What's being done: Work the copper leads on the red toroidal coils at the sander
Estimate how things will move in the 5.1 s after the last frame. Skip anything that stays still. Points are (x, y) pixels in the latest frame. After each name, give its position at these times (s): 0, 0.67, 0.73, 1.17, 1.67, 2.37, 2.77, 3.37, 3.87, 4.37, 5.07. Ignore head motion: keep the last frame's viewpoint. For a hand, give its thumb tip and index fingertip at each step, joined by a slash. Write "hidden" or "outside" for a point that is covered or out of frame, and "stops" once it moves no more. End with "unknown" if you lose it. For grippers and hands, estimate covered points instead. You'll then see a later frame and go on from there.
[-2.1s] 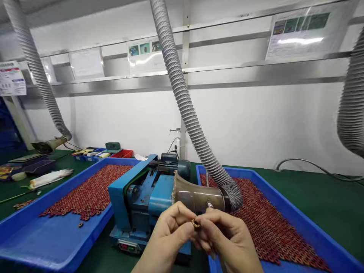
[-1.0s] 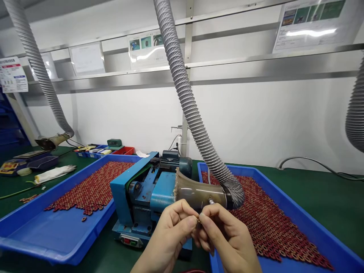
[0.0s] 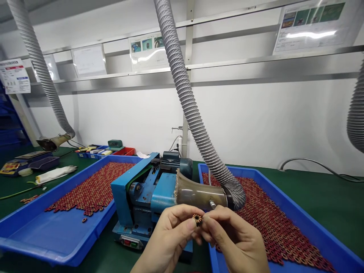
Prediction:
copper-wound toroidal coil: (197, 220) (193, 222) (192, 222) (189, 223) (185, 225) (182, 226) (183, 228) (185, 231) (185, 229) stops
left hand: (202, 216)/(203, 212) (199, 228)/(197, 235) (199, 228)/(198, 235) (207, 221)/(200, 231) (193, 218)/(196, 229) (185, 217)/(193, 229) (187, 218)/(196, 230) (188, 220)/(196, 230) (185, 216)/(194, 227) (189, 220)/(197, 232) (188, 221)/(196, 232)
right hand: (200, 214)/(201, 225) (197, 222)/(195, 238) (198, 223)/(197, 236) (202, 210)/(204, 229) (203, 221)/(197, 220) (202, 221)/(198, 224) (209, 212)/(206, 244) (199, 224)/(196, 230) (207, 214)/(202, 231) (202, 221)/(197, 231) (199, 224)/(196, 228)

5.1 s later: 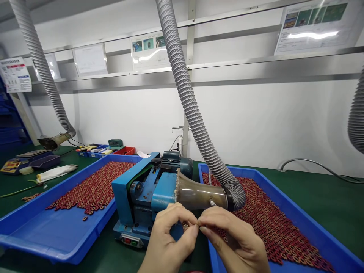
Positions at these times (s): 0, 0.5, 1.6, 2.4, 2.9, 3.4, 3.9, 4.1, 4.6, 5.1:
copper-wound toroidal coil: (187, 226) (188, 231) (188, 228) (187, 228) (186, 227) (191, 235) (188, 231) (204, 222) (189, 222) (195, 218)
left hand: (189, 220)/(197, 231) (189, 217)/(198, 230) (193, 222)/(199, 233) (195, 223)/(198, 233) (192, 222)/(196, 232) (191, 219)/(199, 233) (198, 227)/(199, 237) (201, 218)/(199, 227) (182, 206)/(186, 218) (194, 222)/(197, 219)
right hand: (200, 223)/(197, 227) (206, 212)/(205, 242) (200, 225)/(196, 231) (201, 226)/(196, 232) (201, 224)/(199, 230) (209, 209)/(212, 246) (213, 212)/(211, 228) (206, 216)/(205, 218) (191, 220)/(191, 216) (196, 220)/(198, 211)

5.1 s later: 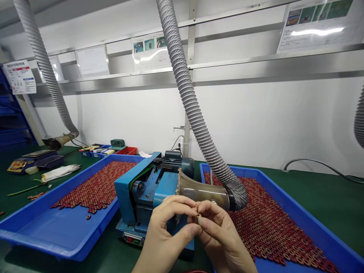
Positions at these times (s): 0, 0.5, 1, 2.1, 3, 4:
copper-wound toroidal coil: (197, 218) (200, 218) (192, 228) (191, 225) (194, 218) (189, 224)
left hand: (195, 222)/(198, 219) (187, 216)/(187, 204) (178, 203)/(177, 210) (177, 203)/(177, 204) (195, 215)/(196, 212) (186, 210)/(183, 214)
right hand: (198, 219)/(199, 211) (205, 216)/(199, 210) (194, 225)/(203, 222) (188, 227)/(202, 223) (191, 220)/(198, 215) (187, 226)/(190, 219)

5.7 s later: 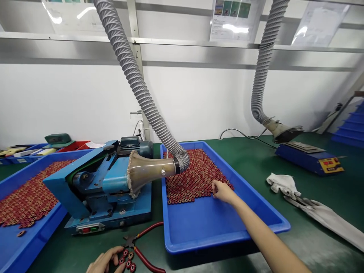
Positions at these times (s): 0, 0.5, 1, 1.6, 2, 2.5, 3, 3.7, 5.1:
red toroidal coil: hidden hidden (127, 226) (133, 202) (137, 183) (139, 188) (135, 183) (134, 183) (136, 189)
right hand: (208, 191)/(210, 191) (210, 194)/(212, 194) (193, 165)/(192, 167) (142, 176)/(142, 187) (147, 170)/(143, 173) (152, 163)/(150, 173) (138, 182)/(136, 191) (130, 173)/(138, 187) (133, 182)/(132, 192)

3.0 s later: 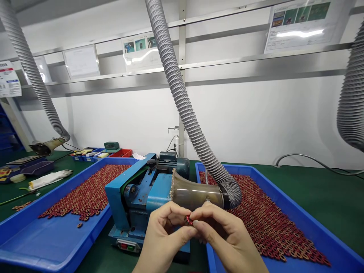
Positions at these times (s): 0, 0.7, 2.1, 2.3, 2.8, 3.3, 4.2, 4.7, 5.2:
red toroidal coil: (189, 220) (190, 221) (192, 230) (197, 238) (192, 227) (191, 227) (191, 225) (190, 225) (192, 228)
left hand: (204, 225)/(193, 219) (192, 217)/(190, 219) (198, 235)/(194, 231) (204, 244)/(197, 234) (207, 233)/(194, 228) (195, 228)/(193, 225) (196, 223)/(192, 225) (190, 218)/(191, 224) (193, 220)/(193, 224)
right hand: (191, 217)/(188, 229) (190, 209)/(193, 227) (192, 221)/(187, 233) (207, 213)/(208, 234) (194, 223)/(189, 233) (194, 217)/(197, 238) (194, 219)/(191, 237) (192, 217)/(193, 235) (191, 220)/(191, 241)

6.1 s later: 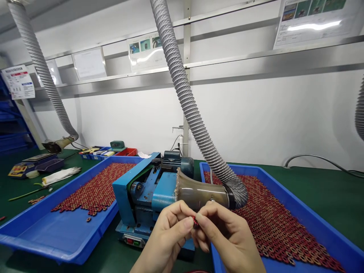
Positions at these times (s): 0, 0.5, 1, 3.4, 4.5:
left hand: (198, 214)/(195, 221) (201, 217)/(199, 223) (200, 216)/(197, 222) (189, 212)/(193, 215) (194, 213)/(194, 218)
right hand: (195, 210)/(200, 233) (197, 216)/(201, 240) (196, 210)/(201, 235) unknown

